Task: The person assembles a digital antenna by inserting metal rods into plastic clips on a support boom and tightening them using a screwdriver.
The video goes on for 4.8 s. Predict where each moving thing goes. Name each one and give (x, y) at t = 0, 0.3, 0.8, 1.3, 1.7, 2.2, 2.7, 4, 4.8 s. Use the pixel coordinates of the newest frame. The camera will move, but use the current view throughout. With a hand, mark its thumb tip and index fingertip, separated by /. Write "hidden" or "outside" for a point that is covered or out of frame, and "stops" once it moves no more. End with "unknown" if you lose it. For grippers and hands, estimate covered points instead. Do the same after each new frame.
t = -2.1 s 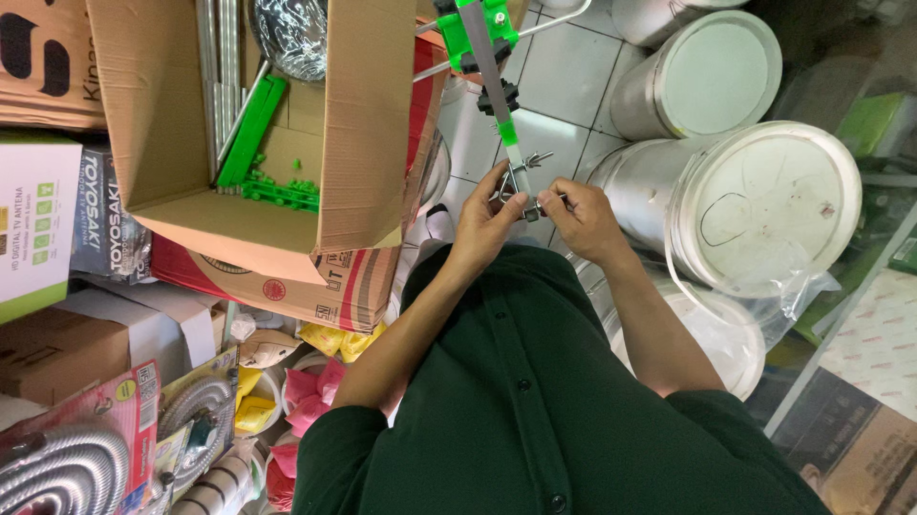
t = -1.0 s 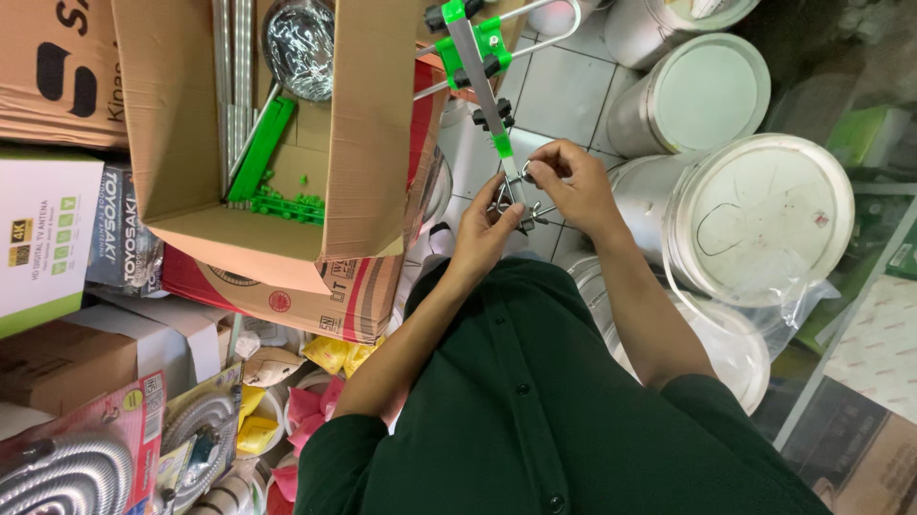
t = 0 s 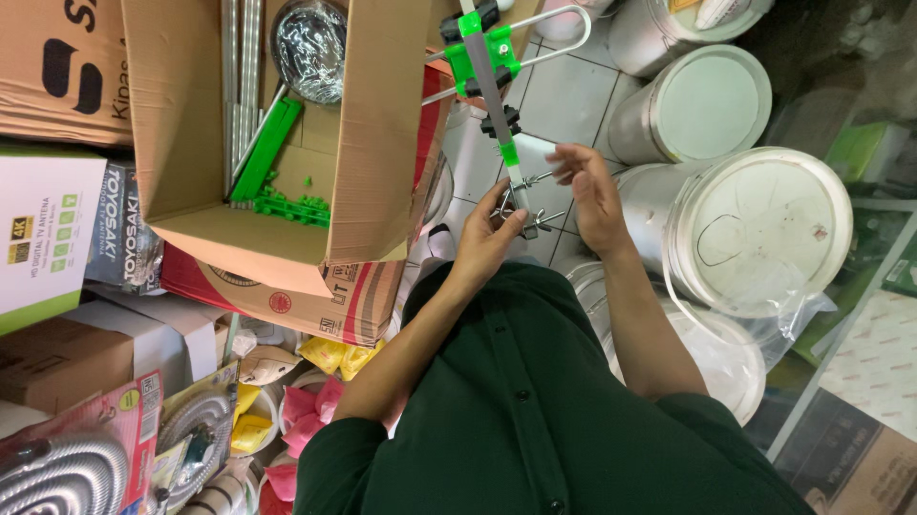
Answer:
right hand: (583, 179)/(562, 157) (585, 158)/(555, 166) (534, 200)/(524, 172) (530, 167)/(536, 185) (532, 200)/(526, 170) (529, 172)/(537, 193) (532, 201)/(526, 173) stops

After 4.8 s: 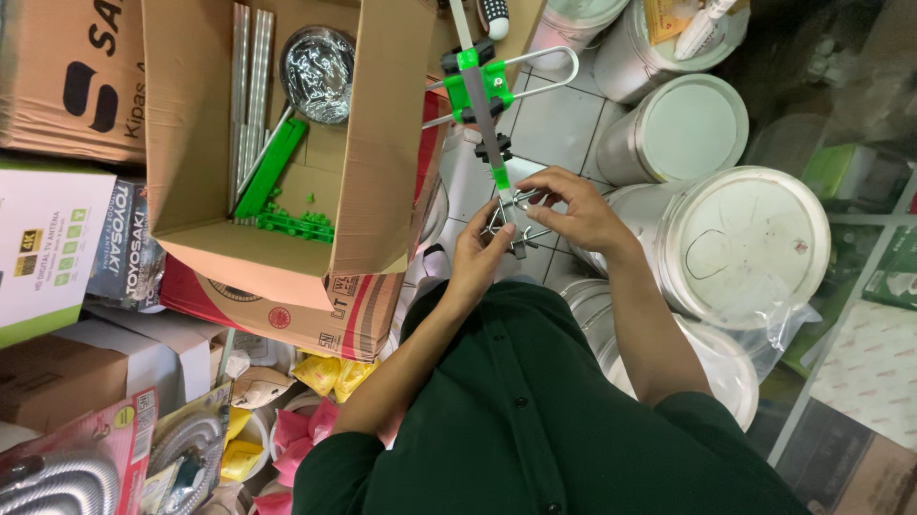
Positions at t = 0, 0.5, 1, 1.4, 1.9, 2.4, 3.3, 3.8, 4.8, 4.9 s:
right hand: (531, 215)/(520, 188) (519, 192)/(530, 195) (529, 217)/(519, 189) (519, 209)/(518, 193) (525, 187)/(525, 184) (520, 195)/(527, 196) (523, 217)/(517, 188) (518, 185)/(525, 211) (519, 193)/(528, 201) (515, 188)/(521, 203)

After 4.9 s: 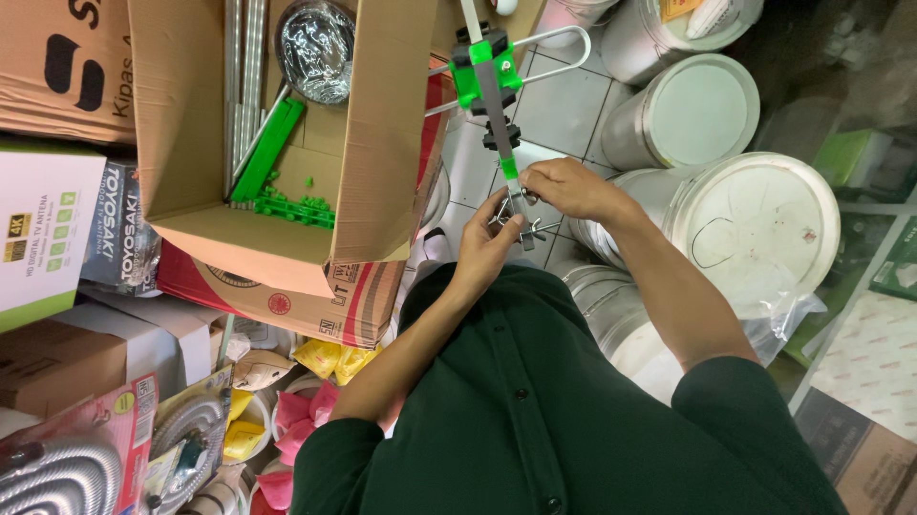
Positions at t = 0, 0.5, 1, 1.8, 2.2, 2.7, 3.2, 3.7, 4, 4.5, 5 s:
right hand: (522, 177)/(529, 192) (532, 207)/(527, 177) (528, 202)/(523, 178) (527, 203)/(520, 181) (517, 205)/(526, 184) (516, 205)/(521, 187) (524, 201)/(523, 182) (519, 200)/(524, 185) (517, 198)/(522, 186) (538, 191)/(538, 167) (536, 234)/(530, 220)

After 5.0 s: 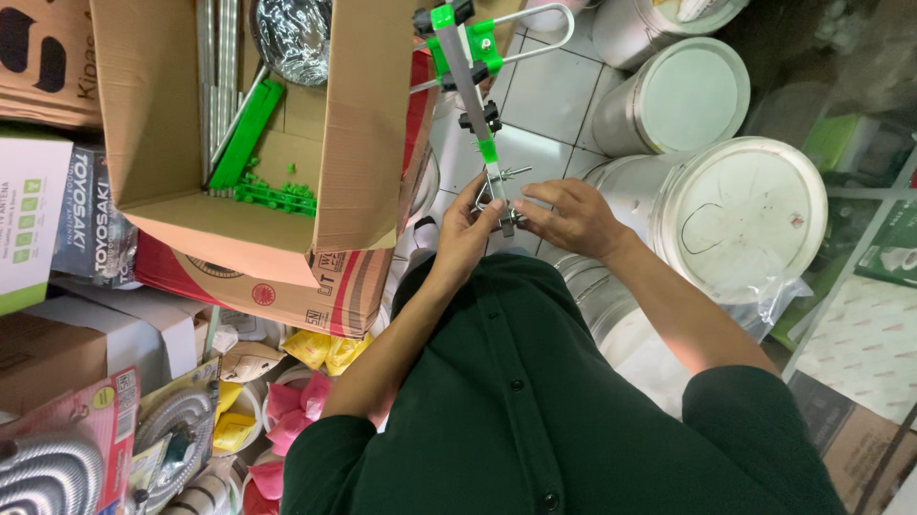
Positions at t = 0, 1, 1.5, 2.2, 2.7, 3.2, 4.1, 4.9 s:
left hand: (499, 204)/(491, 171) (501, 204)/(493, 171) (501, 203)/(493, 169) (501, 205)/(492, 170) (500, 204)/(492, 172) (503, 205)/(493, 173) (502, 201)/(492, 171) (509, 184)/(499, 158)
right hand: (523, 221)/(516, 207) (517, 202)/(523, 224) (516, 200)/(520, 227) (517, 177)/(508, 164) (508, 188)/(506, 170) (503, 180)/(508, 169) (558, 167)/(517, 168) (550, 178)/(526, 170)

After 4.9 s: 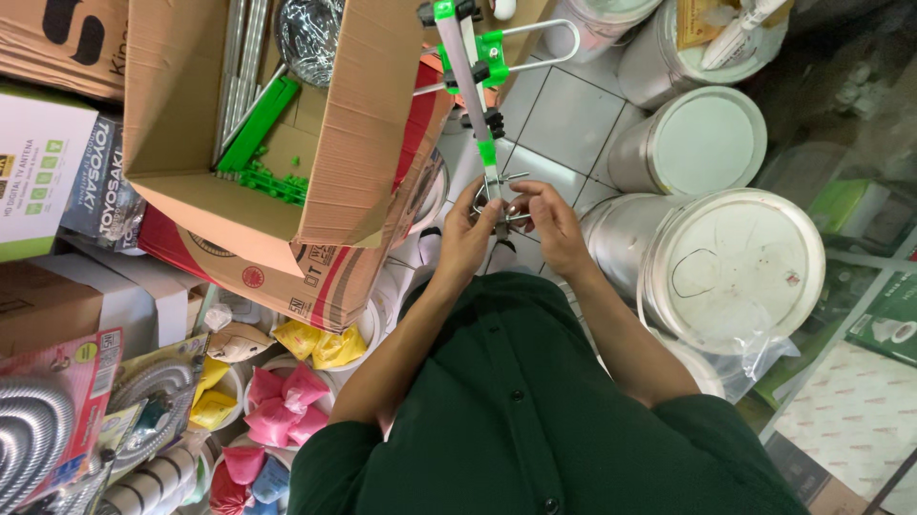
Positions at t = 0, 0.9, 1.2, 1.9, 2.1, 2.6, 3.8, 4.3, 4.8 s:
antenna boom with green clips and metal clamp: (471, 97) (501, 103) (510, 93) (503, 81) stops
long flat green plastic bracket: (259, 124) (259, 124) (259, 124) (259, 124) (259, 124) (259, 124) (259, 124) (259, 124) (277, 109)
left hand: (497, 201)/(491, 175) (498, 171)/(504, 176) (494, 151)/(483, 130) (447, 160)/(442, 124) (451, 173)/(439, 160) (362, 203)/(338, 164) (176, 133)/(157, 90) (245, 125)/(244, 107) (257, 118)/(261, 119)
right hand: (536, 199)/(515, 189) (524, 106)/(521, 93) (520, 89)/(515, 81) (568, 83)/(585, 57) (598, 95)/(577, 87) (418, 177)/(409, 153) (268, 170)/(261, 154) stops

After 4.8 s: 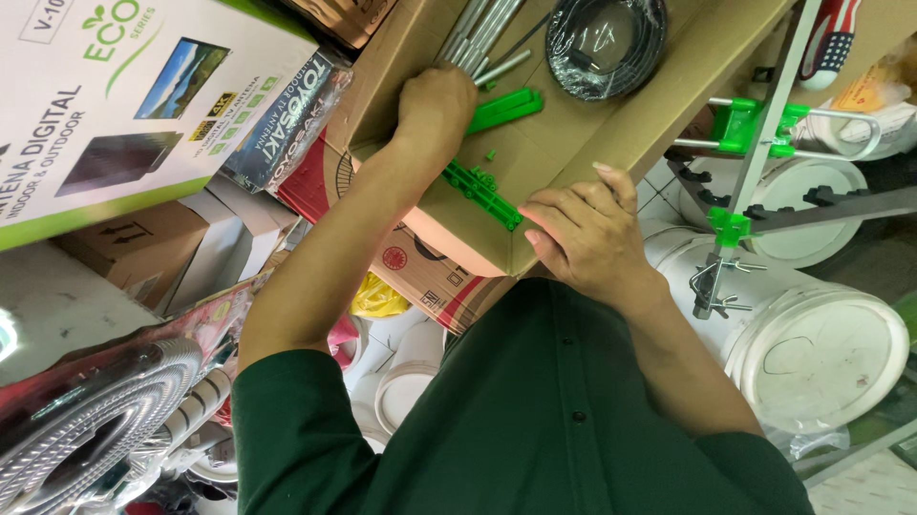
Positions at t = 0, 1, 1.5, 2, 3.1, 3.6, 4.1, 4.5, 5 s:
short aluminium rod: (496, 72) (496, 72) (496, 72) hidden (508, 74) (596, 124) (725, 256) outside (812, 245)
long flat green plastic bracket: (496, 112) (497, 137) stops
left hand: (447, 97)/(450, 99) (448, 105)/(449, 103) (451, 92)/(454, 88) (512, 52)/(498, 12) (482, 79)/(484, 65) (587, 115)/(590, 124) (728, 264)/(747, 251) (776, 314)/(799, 264) (705, 256)/(702, 223)
right hand: (530, 228)/(526, 209) (534, 232)/(532, 212) (536, 231)/(532, 214) (534, 235)/(529, 217) (539, 235)/(536, 215) (628, 248)/(663, 202) (684, 317)/(681, 277) (858, 391)/outside (769, 254)/(745, 246)

